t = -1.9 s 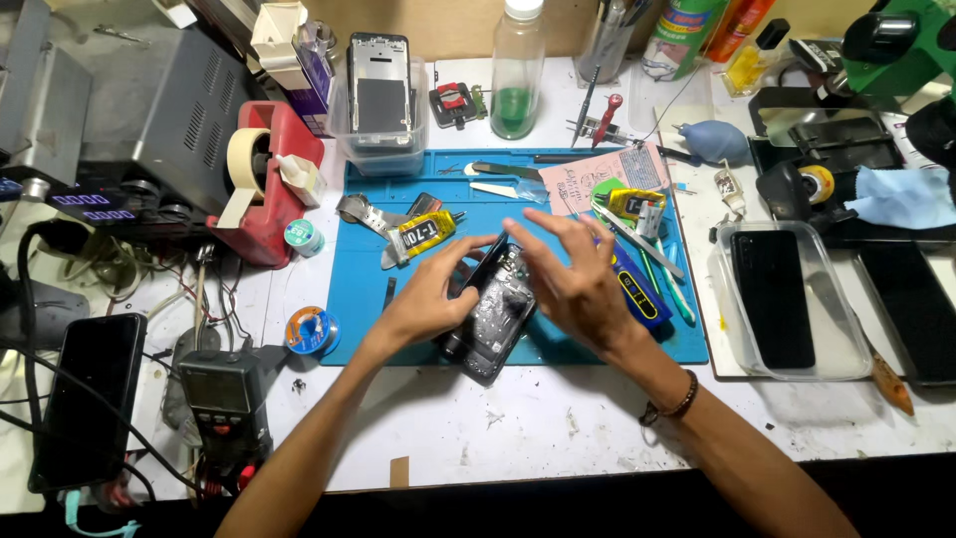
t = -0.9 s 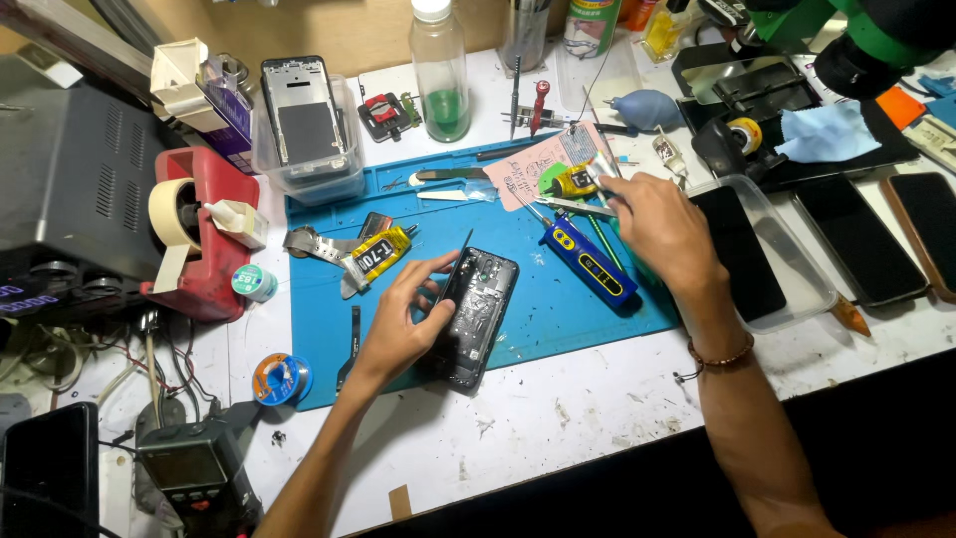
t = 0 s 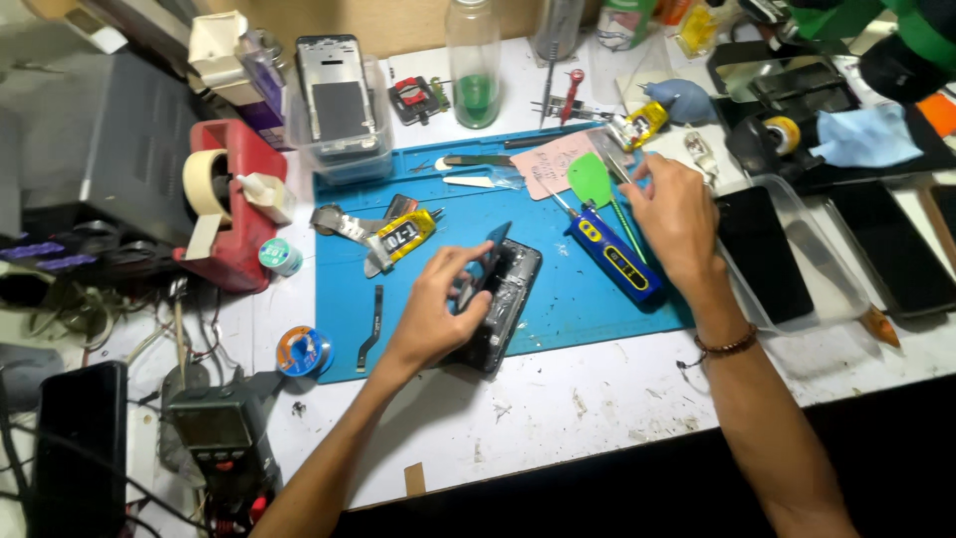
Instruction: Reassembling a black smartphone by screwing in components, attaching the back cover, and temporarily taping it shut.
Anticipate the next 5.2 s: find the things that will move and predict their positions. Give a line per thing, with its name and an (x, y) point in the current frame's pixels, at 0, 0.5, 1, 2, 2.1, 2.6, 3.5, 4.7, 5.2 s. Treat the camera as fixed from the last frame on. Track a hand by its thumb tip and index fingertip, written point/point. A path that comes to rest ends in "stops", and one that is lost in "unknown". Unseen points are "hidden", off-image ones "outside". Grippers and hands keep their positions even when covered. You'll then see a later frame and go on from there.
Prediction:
black phone back cover: (478, 281) (488, 278) (472, 283) (478, 278) (476, 277) (487, 279) (489, 282) stops
clear plastic tub containing a phone: (781, 254) (781, 254) (781, 254) (910, 244) (940, 226) (862, 154) (816, 161) stops
blue and yellow rotary tool: (617, 260) (617, 260) (617, 260) (617, 260) (617, 260) (617, 260) (611, 241) (660, 236) (660, 236)
metal tweezers: (621, 175) (624, 189) (625, 202) stops
left hand: (488, 298)/(492, 245) (494, 300)/(492, 250) (477, 291)/(482, 242) (475, 278)/(481, 238) (475, 278)/(481, 239) (492, 294)/(496, 247) (499, 302)/(496, 252) (509, 310)/(501, 266) (512, 314)/(494, 306)
right hand: (625, 188)/(639, 183) (520, 196)/(518, 193) (548, 353)/(539, 348) (894, 278)/outside (912, 255)/outside (840, 174)/(907, 141) (580, 233)/(587, 191) (585, 225)/(590, 219) (500, 233)/(504, 216)

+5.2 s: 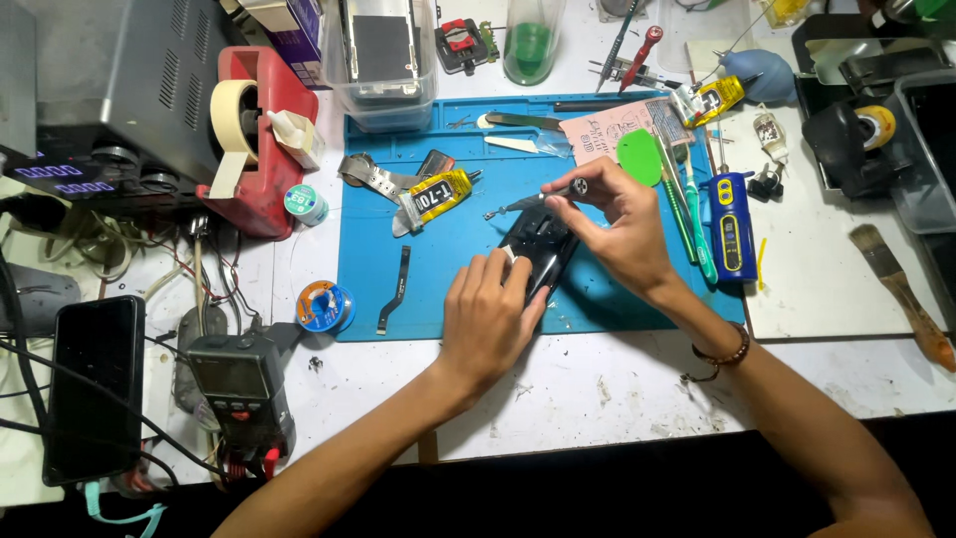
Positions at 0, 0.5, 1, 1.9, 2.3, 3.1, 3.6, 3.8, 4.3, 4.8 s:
black smartphone: (538, 262) (542, 263) (542, 262) (531, 283) (518, 284) stops
black phone back cover: (530, 257) (533, 259) (533, 259) (513, 251) (491, 235) (494, 231) stops
gray precision screwdriver: (541, 197) (544, 186) (577, 147) (576, 105) (585, 186) (549, 213) stops
left hand: (544, 290)/(526, 280) (541, 287)/(526, 272) (544, 286)/(528, 269) (524, 264)/(507, 250) (488, 236)/(484, 227) (478, 239)/(485, 225) (481, 238)/(485, 227) stops
right hand: (546, 203)/(552, 184) (550, 190)/(557, 177) (578, 147)/(561, 131) (549, 135)/(544, 122) (574, 207)/(570, 202) (567, 210)/(546, 213) (562, 229)/(537, 221) (563, 223)/(544, 213) (551, 223)/(548, 206) (546, 223)/(546, 202)

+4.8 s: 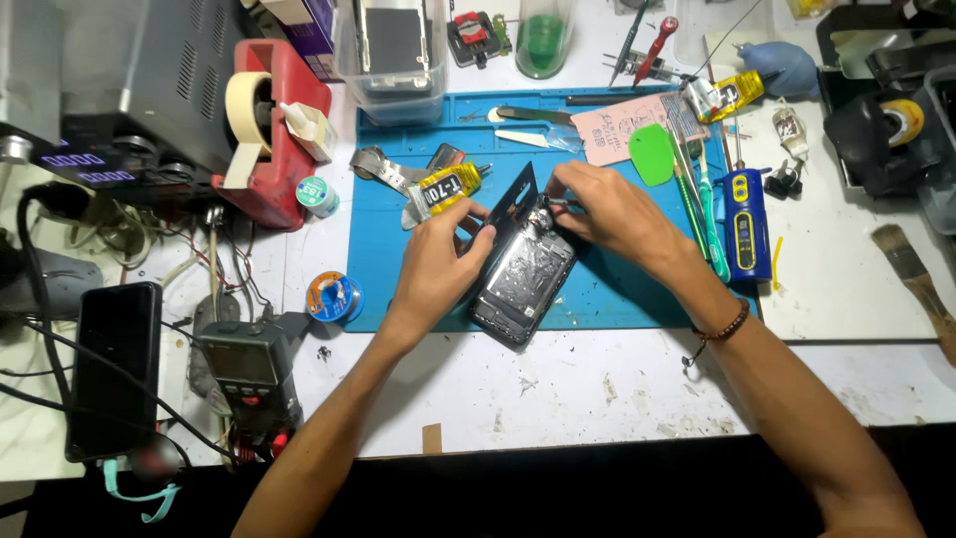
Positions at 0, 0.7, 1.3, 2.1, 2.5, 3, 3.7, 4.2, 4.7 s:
right hand: (554, 217)/(555, 196) (568, 205)/(557, 191) (545, 213)/(538, 197) (559, 216)/(552, 207) (560, 232)/(544, 220) (557, 212)/(549, 193) (541, 223)/(542, 210) (549, 215)/(554, 196) (562, 211)/(553, 196)

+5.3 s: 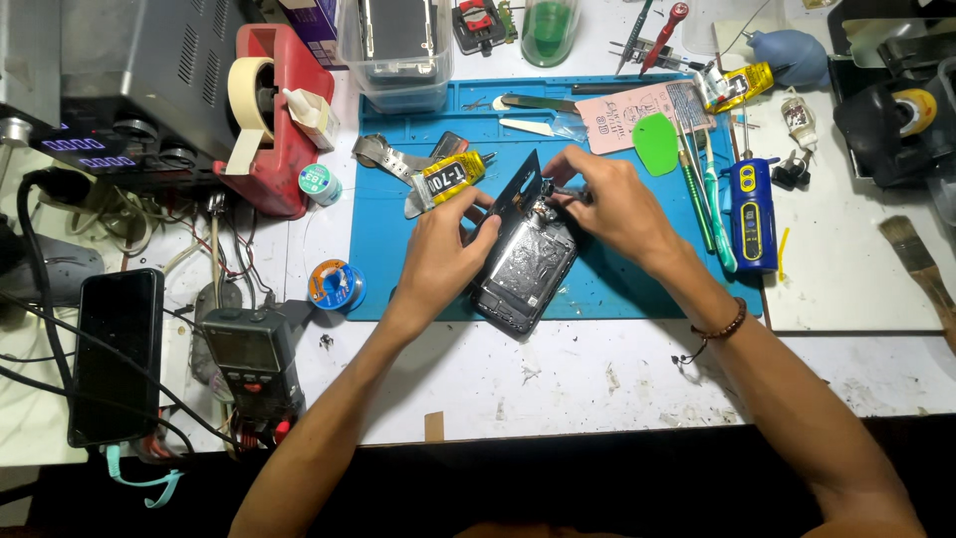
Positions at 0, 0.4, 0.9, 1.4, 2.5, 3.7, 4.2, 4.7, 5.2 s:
gray precision screwdriver: (562, 191) (559, 188) (555, 188) (553, 181) (550, 189) (595, 153) (574, 164) (576, 168) (573, 175)
left hand: (494, 219)/(498, 208) (495, 219)/(498, 207) (495, 217)/(497, 207) (496, 218)/(496, 207) (495, 219)/(497, 208) (493, 218)/(494, 206) (494, 224)/(494, 204) (508, 229)/(517, 206) (511, 223)/(516, 208)
right hand: (551, 203)/(549, 176) (558, 203)/(553, 191) (552, 200)/(553, 186) (548, 203)/(546, 193) (546, 205)/(543, 196) (595, 150)/(615, 108) (581, 161)/(604, 133) (590, 154)/(631, 119) (589, 163)/(633, 133)

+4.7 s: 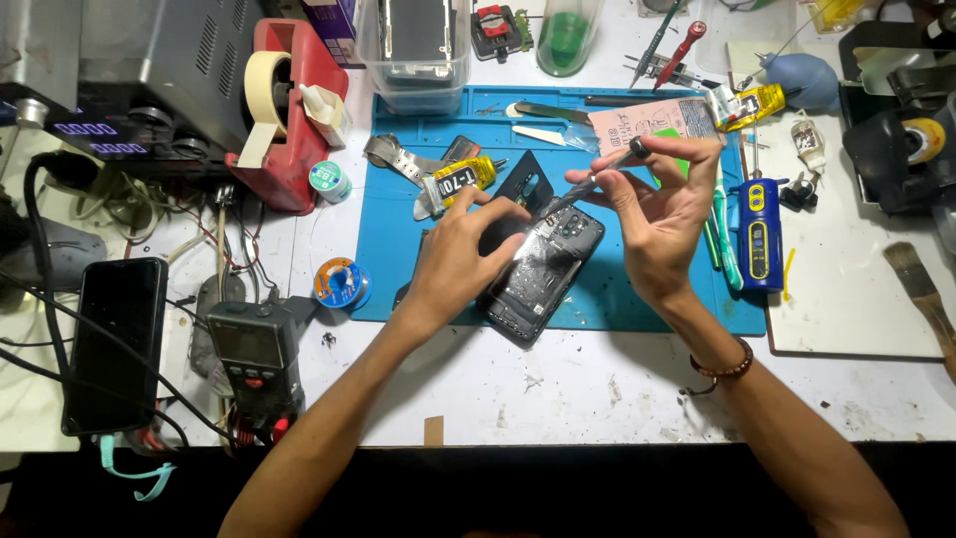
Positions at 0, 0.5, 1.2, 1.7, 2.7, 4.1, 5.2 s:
black smartphone: (545, 275) (545, 275) (545, 275) (545, 275) (545, 275) (563, 275) (562, 258)
black phone back cover: (511, 208) (517, 207) (513, 208) (512, 215) (517, 214) (539, 240) (553, 256)
gray precision screwdriver: (592, 181) (594, 186) (584, 196) (593, 183) (579, 187) (667, 263) (667, 263)
left hand: (519, 237)/(529, 215) (522, 232)/(528, 217) (519, 236)/(517, 236) (527, 243)/(525, 173) (507, 214)/(515, 175) (537, 255)/(544, 220) (553, 313)/(534, 226)
right hand: (606, 167)/(649, 135) (605, 176)/(650, 149) (583, 196)/(625, 172) (592, 187)/(618, 166) (576, 175)/(600, 162) (642, 190)/(645, 171) (597, 219)/(587, 207)

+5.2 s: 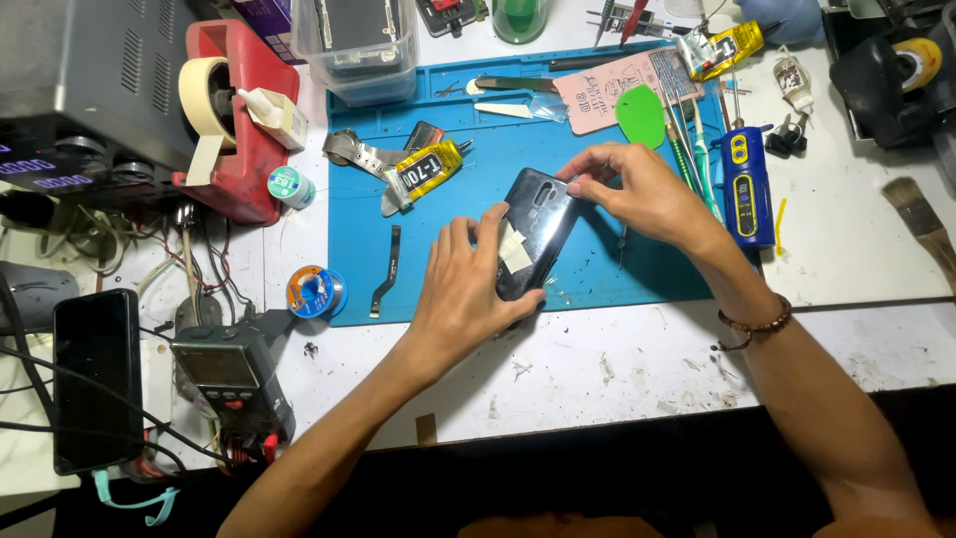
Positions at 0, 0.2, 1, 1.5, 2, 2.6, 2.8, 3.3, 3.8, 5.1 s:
black smartphone: (530, 239) (532, 239) (531, 240) (530, 241) (528, 241) (535, 251) (530, 268) (481, 217) (470, 224) (451, 201)
black phone back cover: (529, 235) (531, 234) (530, 236) (529, 237) (527, 239) (533, 247) (528, 267) (481, 214) (467, 216) (448, 191)
left hand: (534, 295)/(504, 207) (537, 298)/(510, 211) (544, 289)/(522, 231) (546, 289)/(517, 235) (544, 286)/(516, 238) (559, 267)/(512, 186) (532, 232)/(536, 208) (458, 183)/(458, 160) (443, 185)/(443, 161) (466, 197)/(454, 178)
right hand: (571, 190)/(560, 179) (573, 190)/(562, 179) (572, 194)/(564, 184) (568, 194)/(562, 186) (569, 195)/(561, 187) (562, 185)/(553, 198) (547, 191)/(543, 203) (517, 222)/(513, 212) (546, 217)/(546, 215) (518, 223)/(518, 251)

